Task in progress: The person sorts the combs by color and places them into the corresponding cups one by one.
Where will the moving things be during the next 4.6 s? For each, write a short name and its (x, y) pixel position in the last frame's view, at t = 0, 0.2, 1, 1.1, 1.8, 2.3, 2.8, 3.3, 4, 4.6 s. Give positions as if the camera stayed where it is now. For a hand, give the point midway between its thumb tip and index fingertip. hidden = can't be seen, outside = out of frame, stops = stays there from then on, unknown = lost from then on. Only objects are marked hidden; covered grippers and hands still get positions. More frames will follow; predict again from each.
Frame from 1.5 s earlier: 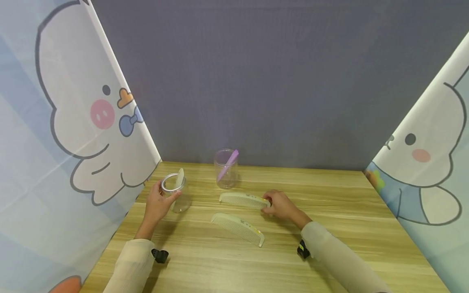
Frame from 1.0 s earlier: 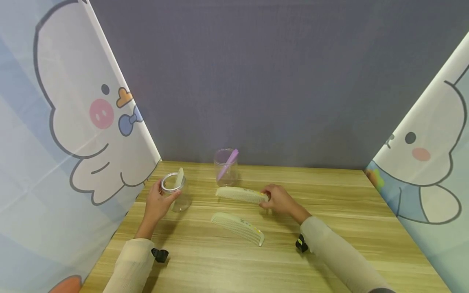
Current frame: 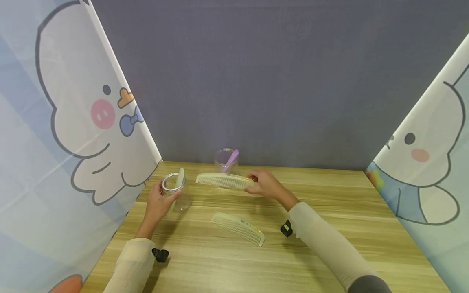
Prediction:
pale yellow comb: (225, 181) (221, 179) (208, 179) (207, 178) (194, 174) (186, 175) (184, 171) (178, 186) stops
right hand: (245, 187) (241, 186) (226, 182) (224, 181) (205, 167) (196, 167) (189, 167) (185, 174) (211, 186) (234, 198)

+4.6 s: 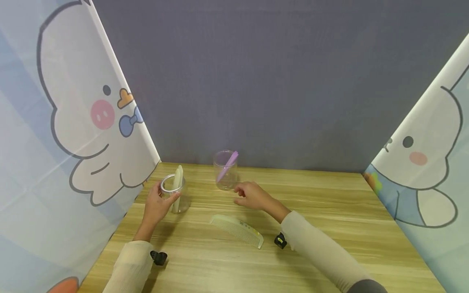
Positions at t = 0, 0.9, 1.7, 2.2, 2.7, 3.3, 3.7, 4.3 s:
pale yellow comb: (238, 229) (238, 229) (239, 228) (236, 229) (236, 228) (234, 221) (233, 212) (225, 194)
right hand: (233, 200) (250, 225) (254, 246) (255, 243) (256, 240) (253, 232) (252, 223) (243, 206)

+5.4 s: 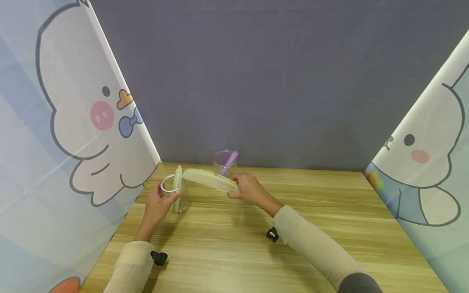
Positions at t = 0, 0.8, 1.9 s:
pale yellow comb: (210, 180) (203, 179) (188, 175)
right hand: (229, 192) (219, 183) (195, 168)

